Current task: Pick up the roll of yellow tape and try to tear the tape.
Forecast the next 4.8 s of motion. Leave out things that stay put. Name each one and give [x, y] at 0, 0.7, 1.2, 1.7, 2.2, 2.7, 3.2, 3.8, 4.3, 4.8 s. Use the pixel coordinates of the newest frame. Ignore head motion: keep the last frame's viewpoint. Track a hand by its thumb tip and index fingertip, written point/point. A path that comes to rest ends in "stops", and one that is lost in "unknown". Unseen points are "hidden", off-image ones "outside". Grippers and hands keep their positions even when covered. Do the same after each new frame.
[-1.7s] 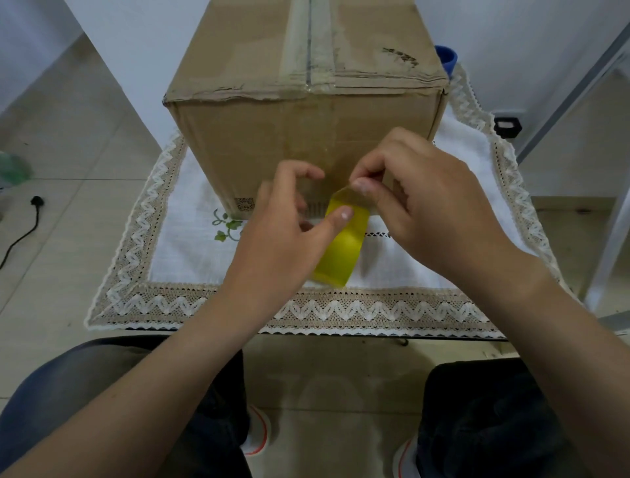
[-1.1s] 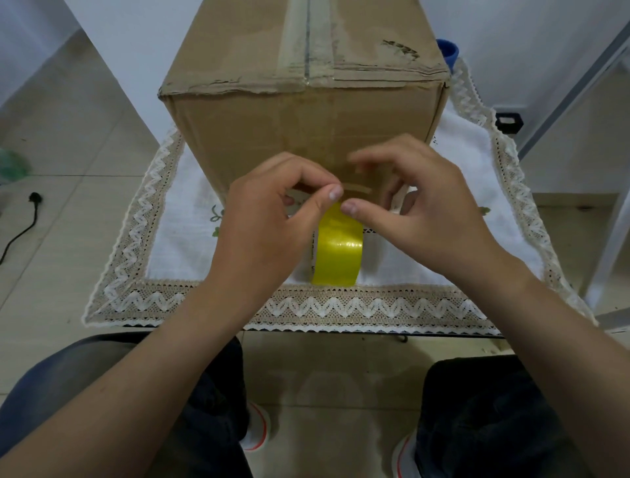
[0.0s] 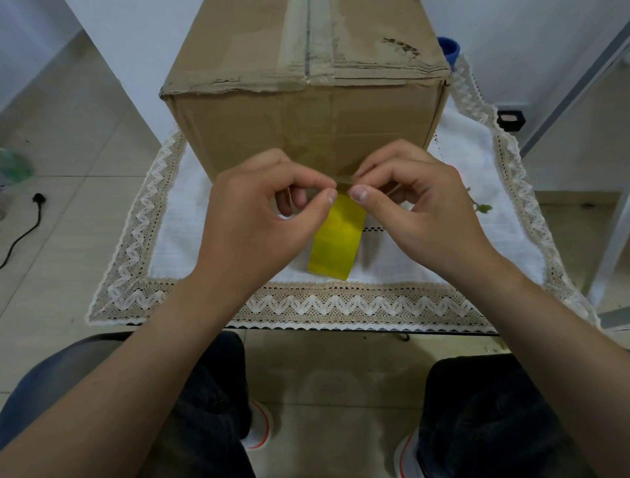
left hand: [325, 192]/[330, 189] [333, 195]/[328, 187] [345, 207]/[348, 186] [342, 205]/[343, 195] [341, 202]/[342, 202] [337, 203]/[342, 202] [339, 193]/[340, 194] [336, 186]/[345, 187] [340, 187]/[346, 186] [334, 192]/[346, 186]
right hand: [353, 191]/[356, 202] [358, 180]/[357, 201] [359, 196]/[350, 201] [357, 196]/[350, 201] [361, 185]/[364, 189] [355, 194]/[366, 156] [356, 194]/[350, 202] [356, 189]/[358, 187] [346, 201]/[343, 193] [344, 200]/[342, 192]

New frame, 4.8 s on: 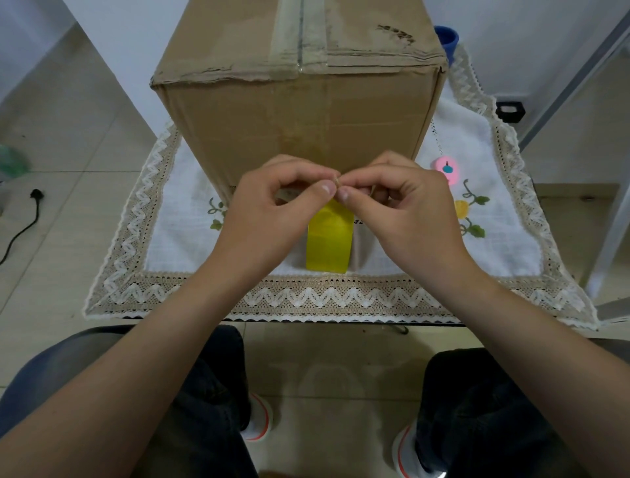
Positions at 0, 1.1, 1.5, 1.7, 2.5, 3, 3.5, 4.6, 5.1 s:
yellow tape roll: [330, 234] [327, 233] [328, 230] [328, 233] [329, 235] [333, 233] [345, 228] [352, 199] [351, 206]
left hand: [329, 183]/[341, 177] [325, 176]/[337, 178] [302, 167]/[325, 172] [324, 181]/[338, 178] [330, 181]/[333, 173] [323, 173]/[328, 169] [353, 209]/[354, 190] [346, 212]/[354, 203] [353, 191]/[337, 223]
right hand: [338, 191]/[336, 183] [339, 188]/[340, 193] [340, 187]/[341, 195] [339, 190]/[337, 196] [342, 187]/[332, 187] [336, 190]/[336, 192] [354, 174]/[348, 185] [354, 172]/[368, 168] [347, 186]/[356, 202]

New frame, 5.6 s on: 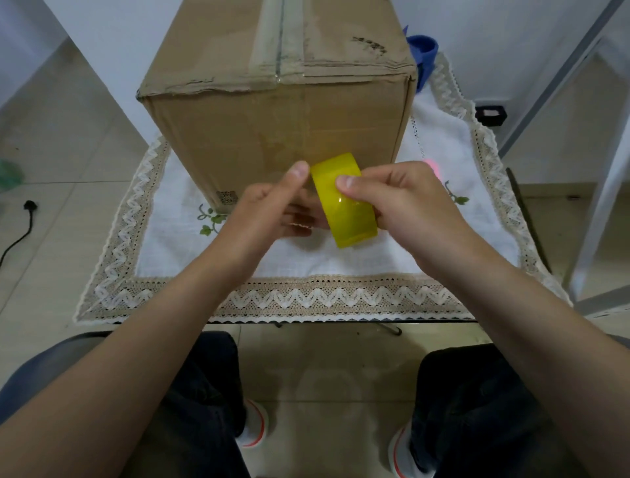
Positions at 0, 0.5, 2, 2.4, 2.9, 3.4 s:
yellow tape roll: [344, 200] [427, 170] [492, 164] stops
left hand: [304, 165]/[324, 211] [292, 163]/[322, 191] [313, 192]/[336, 215] [312, 192]/[335, 215] [302, 186]/[326, 208] [269, 161]/[298, 170]
right hand: [333, 178]/[349, 215] [423, 157]/[462, 178] [431, 181]/[421, 152] [419, 178]/[409, 137] [402, 176]/[403, 140] [403, 166]/[393, 151]

